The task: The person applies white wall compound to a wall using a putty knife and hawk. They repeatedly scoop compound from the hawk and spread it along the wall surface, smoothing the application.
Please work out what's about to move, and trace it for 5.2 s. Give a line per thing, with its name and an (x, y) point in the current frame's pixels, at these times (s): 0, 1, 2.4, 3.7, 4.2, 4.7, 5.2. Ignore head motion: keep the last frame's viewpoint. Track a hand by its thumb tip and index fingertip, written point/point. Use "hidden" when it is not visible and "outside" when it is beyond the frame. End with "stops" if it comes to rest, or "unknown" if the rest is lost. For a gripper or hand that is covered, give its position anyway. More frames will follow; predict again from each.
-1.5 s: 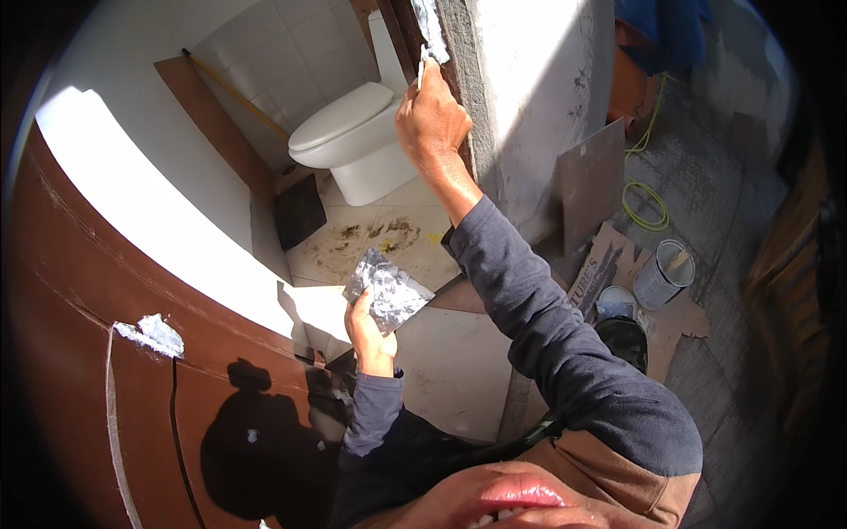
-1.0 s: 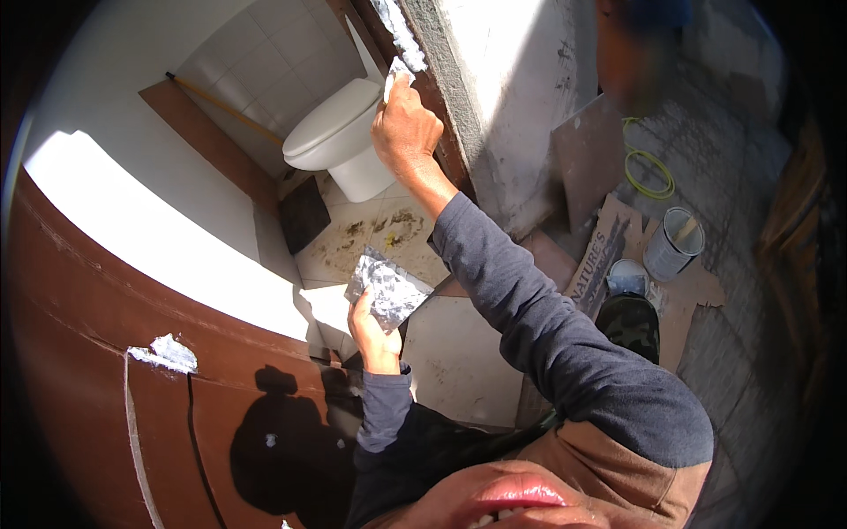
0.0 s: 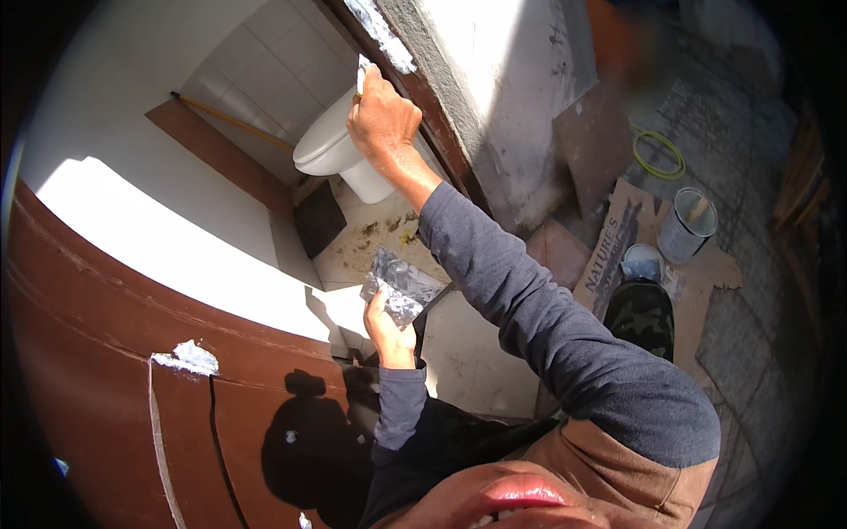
wide putty-smeared metal plate: (401, 286) (398, 290) (413, 282) (560, 263) (564, 295) (588, 274) (585, 268)
small narrow putty knife: (361, 73) (362, 35) (395, 55) (639, 252) (667, 276) (639, 260) (637, 271)
left hand: (380, 289)/(382, 280) (379, 292)/(386, 282) (389, 288)/(391, 276) (541, 258)/(545, 251) (550, 288)/(553, 283) (571, 270)/(575, 265) (575, 266)/(571, 256)
right hand: (360, 98)/(376, 72) (356, 49)/(379, 42) (418, 62)/(400, 48) (640, 266)/(628, 260) (668, 283)/(664, 286) (639, 281)/(630, 270) (639, 279)/(637, 288)

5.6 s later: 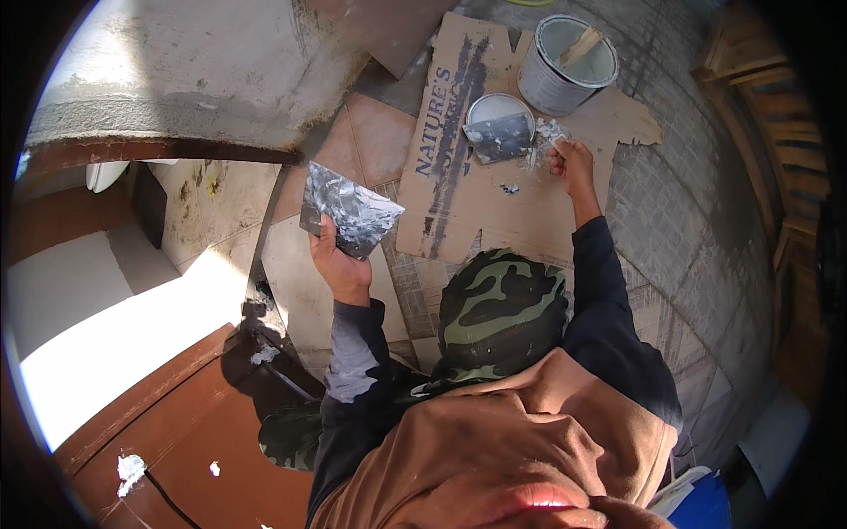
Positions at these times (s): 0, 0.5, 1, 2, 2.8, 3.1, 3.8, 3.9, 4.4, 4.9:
wide putty-smeared metal plate: (348, 210) (347, 216) (344, 213) (171, 292) (257, 375) (213, 473) (139, 425) (139, 428) (134, 420) (134, 404)
wide metal scraper with dark grip edge: (499, 138) (499, 138) (491, 132) (200, 306) hidden hidden hidden (50, 173) hidden (37, 183)
left hand: (324, 217)/(322, 200) (321, 224)/(320, 210) (319, 221)/(318, 208) (162, 314)/(158, 297) (235, 380)/(241, 371) (188, 473)/(196, 468) (122, 420)/(126, 419) (122, 420)/(126, 420) (119, 415)/(122, 415) (115, 397)/(124, 406)
right hand: (559, 138)/(559, 144) (559, 126)/(567, 127) (511, 141)/(518, 141) (243, 243)/(223, 264) (60, 209)/(65, 173) unknown

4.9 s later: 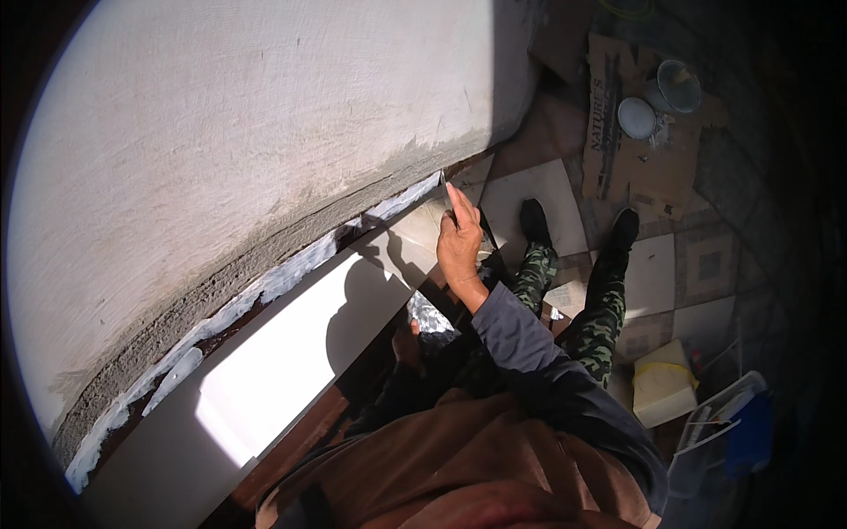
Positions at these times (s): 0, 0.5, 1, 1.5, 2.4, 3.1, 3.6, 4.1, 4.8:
wide putty-smeared metal plate: (429, 319) (424, 315) (421, 318) (424, 309) (421, 304) (421, 293) (424, 288) (427, 282) (499, 304)
wide metal scraper with dark grip edge: (447, 194) (420, 212) (421, 220) (459, 196) (424, 217) (431, 219) (403, 245) (435, 258) (670, 232)
left hand: (414, 318)/(412, 325) (412, 314)/(404, 313) (410, 308)/(404, 305) (411, 309)/(407, 311) (411, 297)/(401, 294) (407, 290)/(403, 291) (420, 292)/(421, 286) (408, 281)/(414, 275) (479, 298)/(489, 274)
right hand: (447, 220)/(447, 186) (410, 242)/(407, 214) (424, 251)/(416, 225) (457, 223)/(461, 194) (426, 243)/(423, 208) (437, 237)/(429, 205) (408, 269)/(398, 241) (440, 286)/(429, 257) (677, 207)/(676, 206)

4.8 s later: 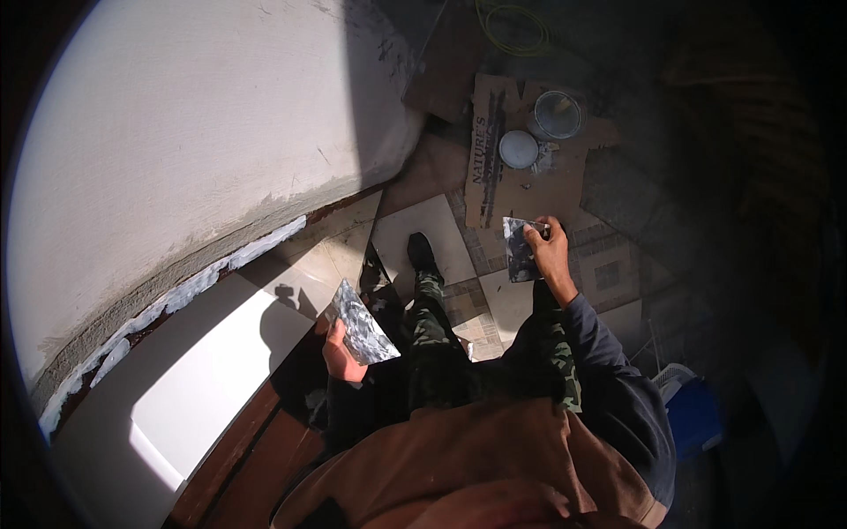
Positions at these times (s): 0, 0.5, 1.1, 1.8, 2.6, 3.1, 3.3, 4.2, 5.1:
wide putty-smeared metal plate: (357, 327) (505, 202) (526, 170) (515, 158) (520, 142) (548, 118) (541, 117) (542, 113) (538, 121)
wide metal scraper with dark grip edge: (525, 249) (582, 128) (569, 106) (561, 109) (603, 116) (629, 151) (624, 175) (588, 148) (576, 143)
wooden stirring stick: (562, 104) (562, 104) (557, 103) (549, 101) (571, 118) (597, 132) (594, 147) (566, 123) (566, 123)
left hand: (338, 322)/(349, 302) (495, 197)/(496, 192) (514, 166)/(513, 158) (500, 158)/(496, 154) (511, 140)/(509, 134) (537, 114)/(535, 110) (532, 116)/(530, 110) (537, 118)/(534, 110) (527, 125)/(526, 114)
right hand: (529, 225)/(532, 224) (572, 104)/(573, 93) (562, 83)/(566, 76) (548, 89)/(552, 87) (586, 97)/(585, 97) (623, 126)/(618, 121) (617, 154)/(614, 145) (587, 127)/(587, 116) (569, 151)/(571, 138)

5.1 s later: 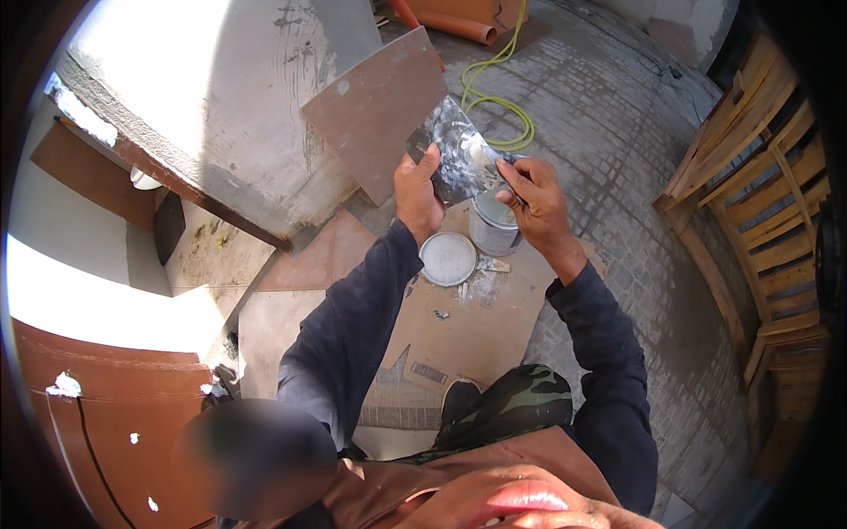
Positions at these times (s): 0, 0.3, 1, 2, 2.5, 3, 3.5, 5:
wide putty-smeared metal plate: (457, 151) (423, 163) (407, 178) (167, 254) (175, 272) (177, 285) (185, 277) (179, 286)
wide metal scraper with dark grip edge: (511, 176) (498, 163) (434, 168) (186, 240) (176, 248) (125, 144) (121, 150) (120, 178)
left hand: (434, 147)/(439, 137) (402, 156)/(406, 151) (381, 174)/(393, 169) (157, 249)/(160, 233) (168, 280)/(171, 272) (166, 290)/(169, 285) (175, 283)/(178, 277) (171, 291)/(174, 286)
right hand: (498, 193)/(501, 163) (515, 185)/(501, 167) (467, 196)/(429, 192) (207, 257)/(181, 258) (188, 255)/(167, 238) (134, 167)/(123, 136) (133, 177)/(120, 143) (137, 202)/(124, 171)

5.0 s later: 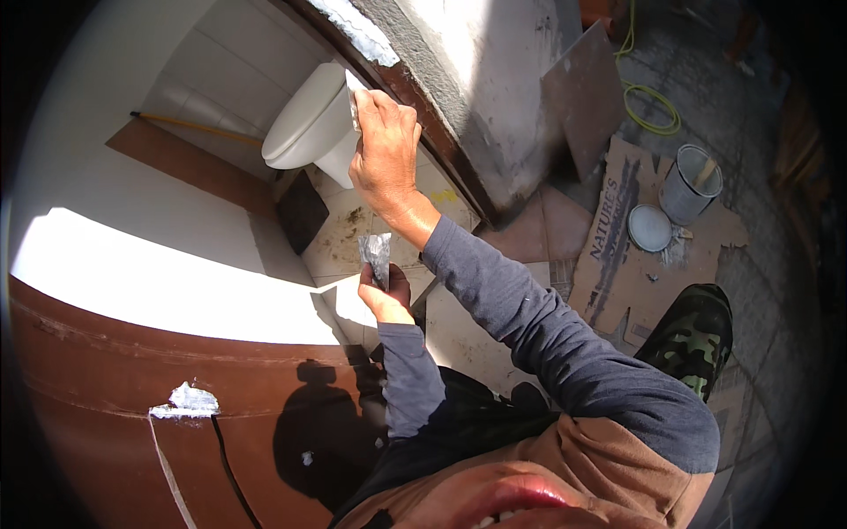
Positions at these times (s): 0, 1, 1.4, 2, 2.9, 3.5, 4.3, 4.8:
wide metal scraper with dark grip edge: (355, 98) (407, 109) (394, 107) (403, 93) (419, 121) (436, 216) (440, 125) (409, 125)
right hand: (379, 134)/(369, 88) (410, 146)/(412, 110) (399, 138)/(404, 98) (399, 134)/(408, 94) (420, 160)/(423, 117) (459, 217)/(428, 222) (444, 160)/(438, 121) (416, 154)/(412, 116)

